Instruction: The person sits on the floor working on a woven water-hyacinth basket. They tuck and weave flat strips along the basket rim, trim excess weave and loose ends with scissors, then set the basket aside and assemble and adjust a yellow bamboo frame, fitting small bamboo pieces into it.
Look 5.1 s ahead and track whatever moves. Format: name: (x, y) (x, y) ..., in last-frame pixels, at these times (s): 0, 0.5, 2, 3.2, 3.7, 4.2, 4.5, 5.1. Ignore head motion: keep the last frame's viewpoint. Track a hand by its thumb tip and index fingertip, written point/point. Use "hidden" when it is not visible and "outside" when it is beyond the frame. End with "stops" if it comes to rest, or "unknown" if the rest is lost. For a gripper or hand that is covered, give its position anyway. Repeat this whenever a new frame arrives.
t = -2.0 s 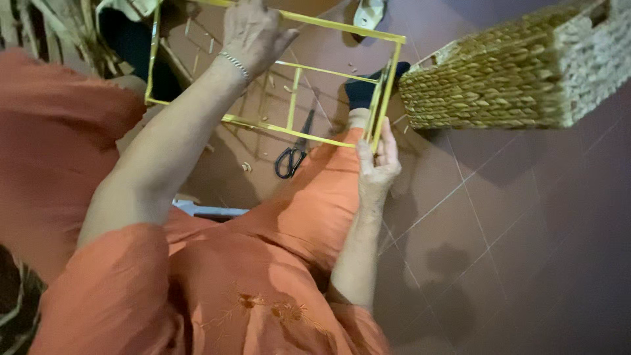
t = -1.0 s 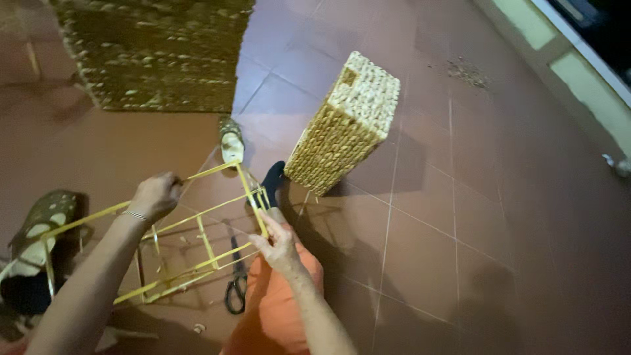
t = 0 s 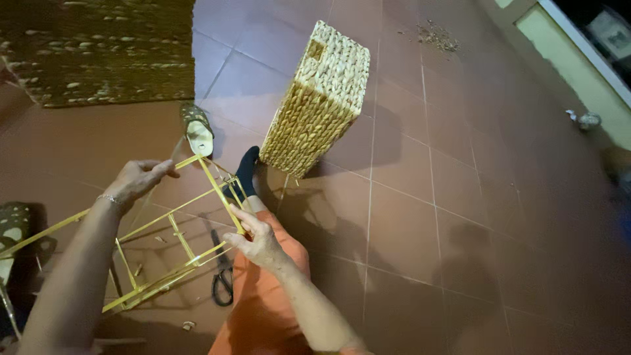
yellow rectangular basket frame: (133, 247) (130, 244) (119, 250) (119, 252) (132, 260) (128, 261) (127, 260) (123, 257)
left hand: (176, 159)/(180, 170) (178, 158)/(177, 161) (193, 157)/(191, 160) (218, 185)/(210, 196) (219, 204)/(224, 209) (229, 214)/(229, 222) (239, 220)/(232, 224) (242, 226)/(235, 237)

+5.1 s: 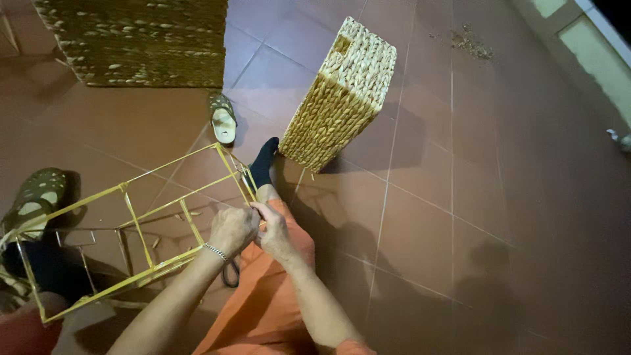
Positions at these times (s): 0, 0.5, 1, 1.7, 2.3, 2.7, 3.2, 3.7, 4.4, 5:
yellow rectangular basket frame: (143, 229) (141, 227) (140, 233) (139, 221) (145, 227) (144, 217) (149, 217) (147, 213) (144, 215) (141, 215)
left hand: (256, 212)/(248, 222) (245, 226)/(240, 219) (254, 228)/(250, 234) (227, 229)/(221, 228) (197, 247)/(187, 247) (174, 256)/(171, 249) (158, 233)/(147, 223) (137, 185)/(140, 182) (130, 177)/(134, 176) (122, 174)/(136, 173)
right hand: (249, 227)/(252, 204) (247, 217)/(244, 204) (253, 213)/(246, 212) (247, 200)/(243, 203) (248, 197)/(241, 201) (248, 195)/(242, 198) (250, 195)/(243, 194) (249, 195)/(242, 196) (248, 194)/(242, 194) (243, 190)/(236, 191)

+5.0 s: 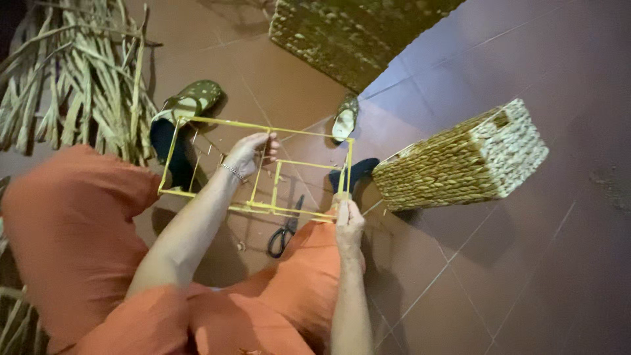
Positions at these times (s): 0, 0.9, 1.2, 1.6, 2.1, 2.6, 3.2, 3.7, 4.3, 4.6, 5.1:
yellow rectangular basket frame: (261, 170) (259, 169) (257, 169) (260, 168) (261, 172) (262, 178) (257, 175) (290, 188) (278, 194) (278, 199) (274, 194)
left hand: (270, 131)/(278, 136) (276, 130)/(274, 133) (269, 123)/(268, 132) (269, 126)/(265, 131) (264, 170)/(263, 173) (258, 203)/(256, 202) (240, 173)/(230, 161) (256, 174)/(254, 175) (286, 216)/(283, 222) (291, 228)/(287, 231) (283, 217)/(278, 219)
right hand: (344, 201)/(336, 197) (342, 195)/(334, 192) (339, 197)/(331, 193) (340, 196)/(333, 191) (345, 205)/(338, 200) (346, 206)/(341, 202) (344, 204)/(339, 197) (384, 200)/(381, 196) (309, 201)/(313, 193) (310, 203)/(315, 202) (304, 190)/(307, 196)

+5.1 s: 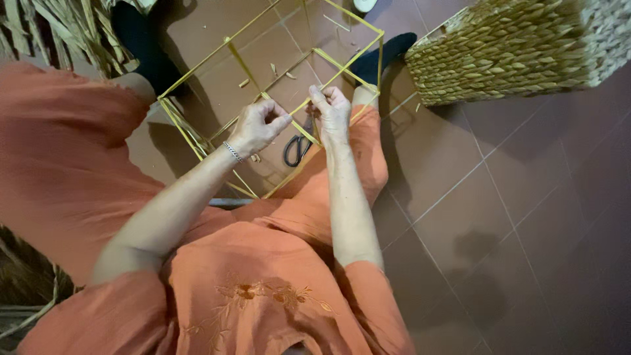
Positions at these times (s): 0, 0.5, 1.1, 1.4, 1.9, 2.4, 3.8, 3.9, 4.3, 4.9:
yellow rectangular basket frame: (274, 89) (269, 91) (268, 83) (268, 78) (266, 82) (263, 77) (291, 51) (302, 47) (374, 65) (343, 70)
left hand: (289, 117)/(285, 120) (283, 114)/(277, 113) (274, 96)/(272, 98) (266, 97)/(258, 115) (230, 125)/(229, 116) (231, 126)/(228, 138) (161, 53)/(191, 64) (179, 58)/(201, 66) (226, 70)/(229, 50) (222, 120)/(234, 117)
right hand: (311, 80)/(316, 88) (355, 30)/(353, 31) (292, 67)/(286, 66) (289, 61)/(279, 77) (289, 59)/(278, 65) (290, 58)/(282, 68) (364, 136)/(359, 122) (374, 142)/(370, 124) (401, 188)/(406, 165) (377, 197)/(387, 173)

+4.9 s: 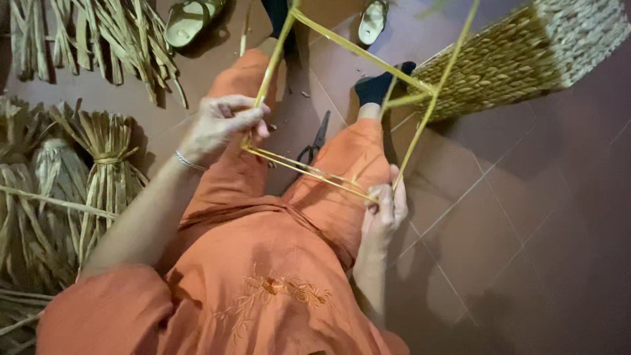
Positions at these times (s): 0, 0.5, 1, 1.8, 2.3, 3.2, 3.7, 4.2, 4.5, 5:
yellow rectangular basket frame: (355, 74) (352, 88) (334, 93) (348, 80) (354, 45) (326, 34) (271, 28) (315, 17) (356, 45) (343, 97)
left hand: (256, 113)/(264, 112) (262, 103)/(269, 119) (246, 112)/(252, 125) (271, 61)/(281, 62) (303, 20)/(310, 25) outside/(296, 0) outside outside (313, 25)/outside (317, 66)/(322, 65)
right hand: (386, 188)/(393, 168) (374, 190)/(383, 171) (358, 186)/(362, 173) (362, 184)/(370, 169) (376, 163)/(389, 146) (330, 12)/(330, 6) unknown

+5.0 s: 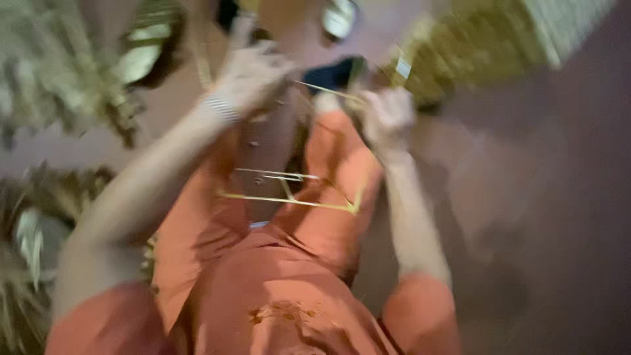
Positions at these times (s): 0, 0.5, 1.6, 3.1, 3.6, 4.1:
yellow rectangular basket frame: (315, 104) (299, 117) (299, 105) (299, 106) (293, 126) (295, 136)
left hand: (281, 76)/(286, 74) (263, 99)/(263, 89) (315, 103)/(309, 99) (332, 110)/(324, 107) (324, 105)/(318, 101) unknown
right hand: (365, 103)/(366, 99) (352, 116)/(355, 110) (387, 93)/(391, 86) outside/(419, 8) unknown

